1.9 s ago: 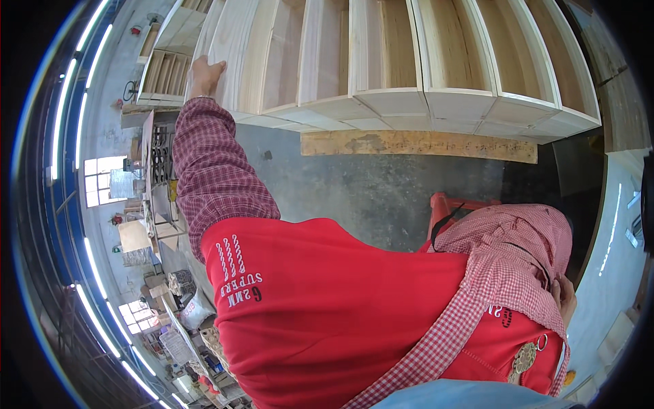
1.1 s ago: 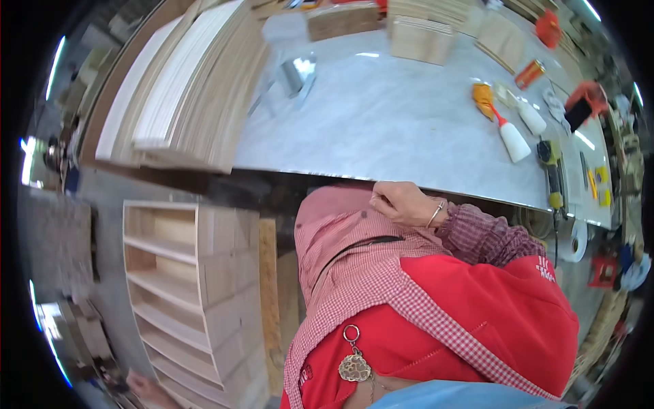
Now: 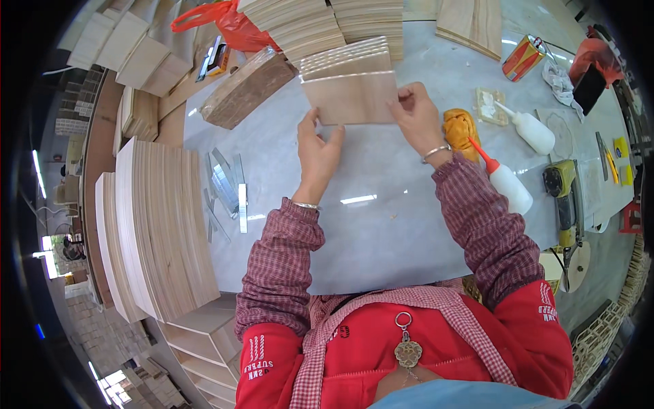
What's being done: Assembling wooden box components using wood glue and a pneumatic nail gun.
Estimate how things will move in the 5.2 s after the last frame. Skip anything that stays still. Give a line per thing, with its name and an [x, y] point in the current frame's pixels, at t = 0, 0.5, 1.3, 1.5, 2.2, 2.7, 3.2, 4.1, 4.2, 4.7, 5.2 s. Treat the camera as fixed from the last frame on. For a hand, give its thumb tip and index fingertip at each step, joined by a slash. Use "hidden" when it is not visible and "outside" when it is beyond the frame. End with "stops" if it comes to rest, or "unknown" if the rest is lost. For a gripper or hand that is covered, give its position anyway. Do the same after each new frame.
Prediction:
small wooden end panel: [352, 99] [327, 199] [405, 208] [401, 209] [400, 214] [394, 213] [399, 218] [387, 230] [389, 232] [387, 237] [402, 246]
long wooden board: [108, 240] [108, 240] [108, 240] [108, 242] [110, 237] [112, 245] [107, 240] [108, 239] [106, 237] [92, 241] [207, 151]
left hand: [342, 132]/[316, 111] [337, 219]/[336, 203] [129, 304]/[118, 304] [128, 298]/[116, 299] [115, 295]/[115, 297] [126, 299]/[117, 299] [133, 299]/[119, 289] [121, 302]/[115, 299] [115, 297]/[110, 296] [81, 305]/[73, 297] [230, 220]/[234, 205]
right hand: [392, 105]/[398, 95] [393, 203]/[396, 187] [452, 211]/[449, 204] [449, 211]/[446, 204] [445, 214]/[444, 210] [440, 213]/[440, 209] [443, 217]/[443, 213] [431, 228]/[431, 224] [431, 229]/[430, 225] [422, 231]/[423, 228] [431, 239]/[432, 236]

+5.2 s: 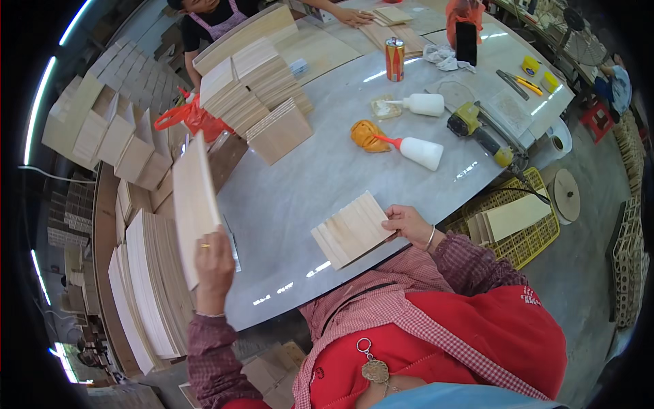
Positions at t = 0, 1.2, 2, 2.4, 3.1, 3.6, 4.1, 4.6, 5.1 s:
small wooden end panel: [354, 230] [353, 238] [293, 250] stops
long wooden board: [198, 208] [243, 210] [248, 217] [251, 217] [252, 220] stops
left hand: [221, 243]/[222, 226] [235, 257]/[237, 254] [233, 249]/[234, 248] [237, 251]/[238, 249] [247, 261]/[240, 253] [267, 275]/[254, 266] stops
right hand: [384, 223]/[383, 221] [380, 228]/[377, 217] [322, 229]/[314, 220] [323, 230]/[315, 222] [313, 220]/[302, 212] [310, 221]/[299, 218] [312, 222]/[302, 220] [315, 220]/[305, 215] [317, 222]/[311, 215]

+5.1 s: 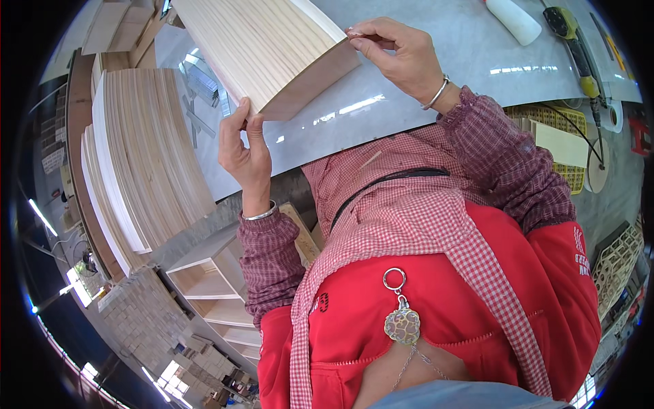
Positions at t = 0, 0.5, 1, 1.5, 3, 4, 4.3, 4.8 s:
small wooden end panel: [311, 83] [311, 83] [310, 84] [309, 84] [336, 68] [339, 64] [338, 64] [345, 58]
yellow pneumatic nail gun: [572, 48] [572, 48] [572, 48] [572, 48] [572, 48] [596, 59] [544, 41] [455, 44]
right hand: [358, 44]/[351, 33] [358, 43]/[350, 33] [360, 44]/[352, 33] [352, 44]/[335, 37] [362, 47]/[350, 28] [591, 60]/[589, 61] [553, 47]/[555, 55] [415, 61]/[435, 61]

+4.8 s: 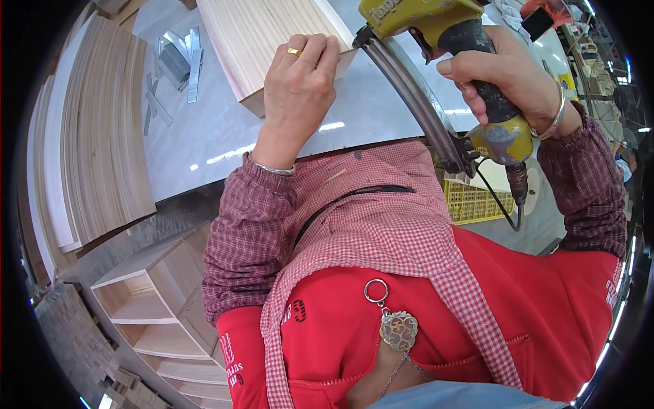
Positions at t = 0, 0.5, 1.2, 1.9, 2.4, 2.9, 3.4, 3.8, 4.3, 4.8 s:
small wooden end panel: [341, 64] [343, 63] [313, 75] [310, 76] [315, 76] [312, 78] [321, 75] [328, 70] [334, 70] [336, 66]
long wooden board: [268, 25] [269, 25] [275, 30] [276, 31] [278, 29] [288, 29] [290, 26] [296, 22] [307, 22] [313, 20]
yellow pneumatic nail gun: [455, 66] [455, 66] [461, 82] [442, 93] [410, 97] [429, 95] [432, 96] [437, 91] [436, 93] [423, 91]
left hand: [328, 58]/[336, 40] [328, 57]/[336, 41] [300, 71]/[254, 53] [301, 75]/[259, 51] [307, 73]/[263, 48] [285, 82]/[269, 59] [288, 76]/[281, 55] [300, 70]/[294, 48] [300, 76]/[294, 53] [294, 73]/[292, 49]
right hand: [438, 68]/[444, 74] [440, 70]/[447, 76] [442, 73]/[447, 79] [421, 80]/[430, 83] [399, 83]/[415, 85] [420, 83]/[427, 83] [415, 88]/[429, 94] [423, 84]/[430, 84] [427, 84]/[432, 83] [429, 83]/[421, 80]

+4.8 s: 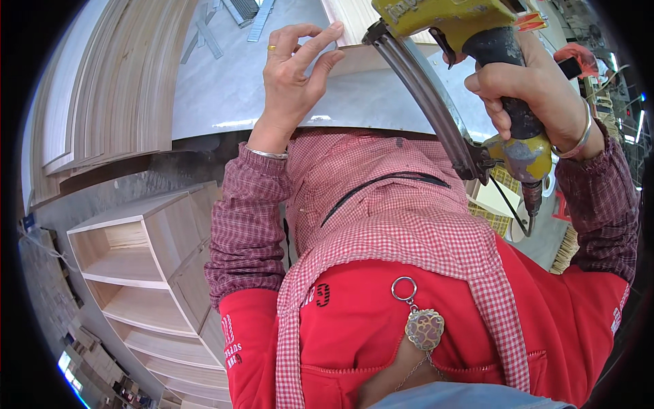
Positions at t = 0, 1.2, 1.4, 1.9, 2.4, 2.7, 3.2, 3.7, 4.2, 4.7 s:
small wooden end panel: [370, 59] [374, 59] [387, 61] [351, 69] [395, 76] [395, 76] [395, 76] [395, 76] [395, 76] [372, 78]
long wooden board: [356, 13] outside [377, 6] outside outside outside outside outside outside outside
yellow pneumatic nail gun: [480, 77] [486, 68] [525, 77] [554, 135] [543, 136] stops
small wooden end panel: hidden hidden hidden outside outside outside outside outside [501, 18] [479, 68]
left hand: [336, 53]/[344, 29] [324, 55]/[358, 28] [326, 55]/[348, 31] [288, 65]/[313, 46] outside outside outside outside [487, 38]/[490, 27] [395, 4]/outside
right hand: [469, 83]/[460, 81] [479, 89]/[473, 81] [523, 94]/[528, 103] [548, 137]/[549, 141] [537, 140]/[553, 136] [528, 93]/[537, 83] outside [443, 1]/[442, 0] [487, 26]/[466, 20] [486, 81]/[473, 76]

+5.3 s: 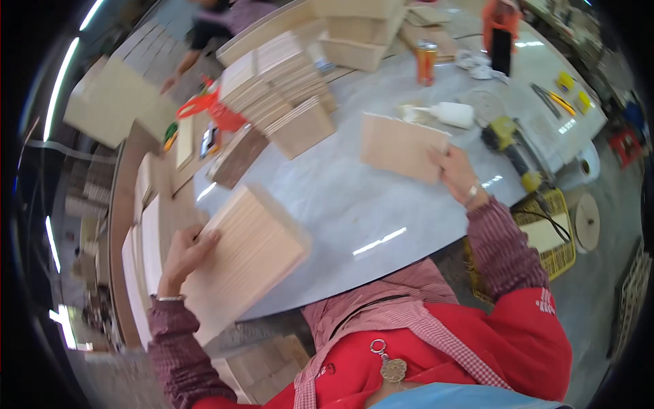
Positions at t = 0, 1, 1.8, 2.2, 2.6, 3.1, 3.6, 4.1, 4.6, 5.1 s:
long wooden board: [235, 264] [281, 221] [275, 225] [278, 229] [281, 227] [282, 230] [282, 236] [284, 234] stops
small wooden end panel: [404, 148] [394, 206] [323, 257] [317, 268] [320, 268] [324, 267] stops
left hand: [215, 225]/[206, 245] [287, 265]/[290, 266] [250, 251]/[256, 249] [253, 254]/[259, 252] [257, 254]/[261, 254] [270, 269]/[266, 259] [302, 288]/[287, 275] [299, 286]/[286, 274] unknown
right hand: [430, 150]/[424, 146] [424, 209]/[422, 201] [355, 238]/[349, 233] [346, 247]/[335, 243] [348, 250]/[337, 244] [349, 239]/[338, 229] [348, 242]/[337, 237] [349, 241]/[341, 234] stops

